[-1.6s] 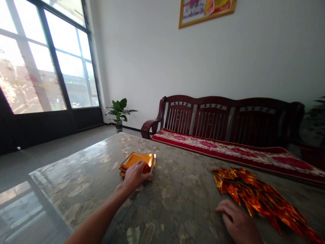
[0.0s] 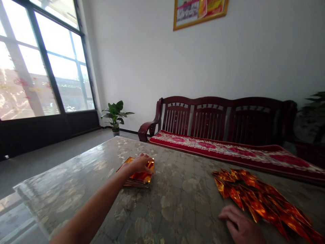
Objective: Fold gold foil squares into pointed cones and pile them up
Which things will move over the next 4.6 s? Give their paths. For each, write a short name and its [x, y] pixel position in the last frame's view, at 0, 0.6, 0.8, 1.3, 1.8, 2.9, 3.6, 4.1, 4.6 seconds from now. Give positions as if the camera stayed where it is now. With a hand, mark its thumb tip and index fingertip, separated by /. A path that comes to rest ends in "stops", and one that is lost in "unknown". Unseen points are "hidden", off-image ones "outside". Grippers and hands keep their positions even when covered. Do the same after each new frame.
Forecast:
gold foil square with white back: [139, 174] [139, 174] [139, 174] [138, 174] [137, 174] [201, 230] [209, 228] [211, 219] [220, 210]
second gold foil square with white back: hidden hidden hidden hidden hidden [199, 229] [206, 226] [160, 155] [134, 165]
left hand: [151, 173]/[155, 163] [151, 173]/[154, 165] [152, 173]/[155, 162] [151, 170]/[154, 163] [149, 163]/[150, 165] [192, 194]/[192, 198] [190, 192]/[188, 196] [149, 150]/[148, 149] [132, 172]/[132, 171]
right hand: [227, 218]/[221, 221] [227, 218]/[222, 221] [226, 217]/[221, 221] [226, 217]/[221, 221] [226, 217]/[221, 221] [214, 210]/[219, 226] [222, 206]/[226, 219] [223, 204]/[225, 212] [235, 222]/[233, 218]

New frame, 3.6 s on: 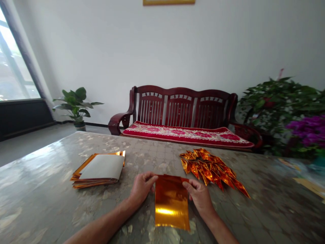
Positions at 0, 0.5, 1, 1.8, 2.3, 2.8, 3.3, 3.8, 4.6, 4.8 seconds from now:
gold foil square with white back: [172, 202] [173, 194] [180, 185] [171, 185] [166, 182] [166, 184] [166, 183] [167, 183] stops
second gold foil square with white back: [171, 200] [129, 146] [99, 162] [94, 163] stops
left hand: [158, 175]/[157, 180] [113, 142]/[112, 142] [95, 170]/[96, 169] [165, 206]/[168, 198] [160, 192]/[160, 196] [157, 194]/[156, 198] [159, 191]/[157, 196] [159, 192]/[154, 195] [158, 193]/[156, 198] [158, 194]/[155, 199]
right hand: [183, 181]/[186, 190] [184, 179]/[186, 185] [191, 190]/[190, 188] [185, 196]/[183, 197] [177, 195]/[174, 195] [177, 202]/[174, 191] [175, 190]/[174, 196] [176, 193]/[178, 198] [177, 197]/[177, 205] [178, 195]/[180, 204]

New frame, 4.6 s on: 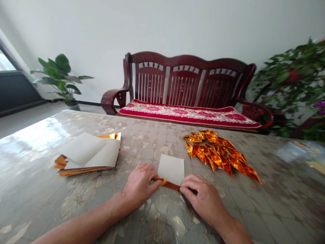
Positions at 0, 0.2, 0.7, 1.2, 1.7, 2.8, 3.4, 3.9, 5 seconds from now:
left hand: [160, 180]/[157, 184] [160, 181]/[156, 186] [159, 181]/[155, 185] [159, 181]/[154, 185] [159, 180]/[154, 185] [158, 182]/[156, 184] [160, 180]/[154, 185] [161, 181]/[154, 184] [162, 181]/[167, 175]
right hand: [182, 185]/[182, 193] [183, 183]/[185, 192] [183, 184]/[185, 190] [182, 182]/[185, 189] [182, 182]/[185, 188] [182, 182]/[186, 188] [182, 182]/[186, 188] [182, 183]/[188, 190] [180, 183]/[177, 184]

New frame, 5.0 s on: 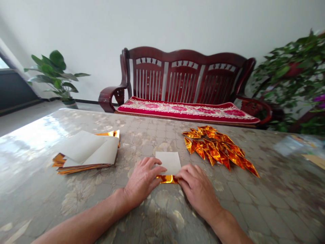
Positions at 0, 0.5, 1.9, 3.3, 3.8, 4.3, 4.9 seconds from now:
left hand: [161, 177]/[166, 171] [164, 189]/[163, 187] [156, 197]/[155, 193] [153, 198]/[153, 193] [161, 199]/[168, 190] [164, 197]/[171, 191] [168, 198]/[171, 190]
right hand: [179, 178]/[176, 179] [177, 183]/[169, 182] [191, 188]/[177, 183] [184, 179]/[180, 170] [186, 178]/[182, 175] [182, 179]/[183, 183] [181, 178]/[183, 183]

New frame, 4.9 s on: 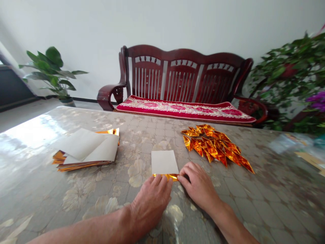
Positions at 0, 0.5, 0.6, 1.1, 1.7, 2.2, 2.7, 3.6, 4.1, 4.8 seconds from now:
gold foil square with white back: [165, 165] [164, 166] [164, 165] [164, 165] [162, 164] [162, 167] [162, 169] [166, 176] [166, 173] [172, 170]
left hand: [167, 193]/[170, 186] [166, 194]/[165, 190] [165, 193]/[163, 190] [176, 202]/[167, 185] [177, 203]/[174, 183] [159, 199]/[157, 189] [147, 169]/[148, 174] [162, 186]/[168, 168] [164, 177]/[162, 167] [178, 166]/[172, 152]
right hand: [180, 174]/[182, 179] [181, 174]/[182, 178] [180, 174]/[182, 178] [179, 174]/[182, 177] [178, 175]/[181, 176] [180, 174]/[183, 174] [179, 173]/[183, 174] [183, 172]/[183, 174] [182, 173]/[181, 172] [185, 169]/[184, 172]

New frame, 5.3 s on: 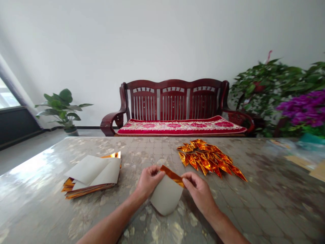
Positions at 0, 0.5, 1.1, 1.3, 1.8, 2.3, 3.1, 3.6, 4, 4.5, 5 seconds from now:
gold foil square with white back: [168, 191] [171, 189] [173, 191] [172, 194] [172, 194] [174, 194] [172, 191] [170, 177] [169, 178] [167, 180] [167, 181]
left hand: [167, 172]/[164, 176] [167, 172]/[166, 177] [170, 179]/[169, 175] [167, 174]/[167, 176] [164, 171]/[164, 180] [169, 181]/[167, 169] [163, 178]/[165, 178] [163, 185]/[164, 189] [167, 189]/[164, 194] [164, 188]/[162, 192] [163, 190]/[158, 192]
right hand: [183, 178]/[181, 179] [182, 180]/[182, 169] [184, 179]/[183, 169] [183, 181]/[182, 171] [189, 173]/[182, 171] [185, 178]/[183, 170] [187, 180]/[184, 177] [180, 188]/[178, 191] [178, 189]/[178, 192] [177, 185]/[177, 189] [177, 186]/[178, 190]

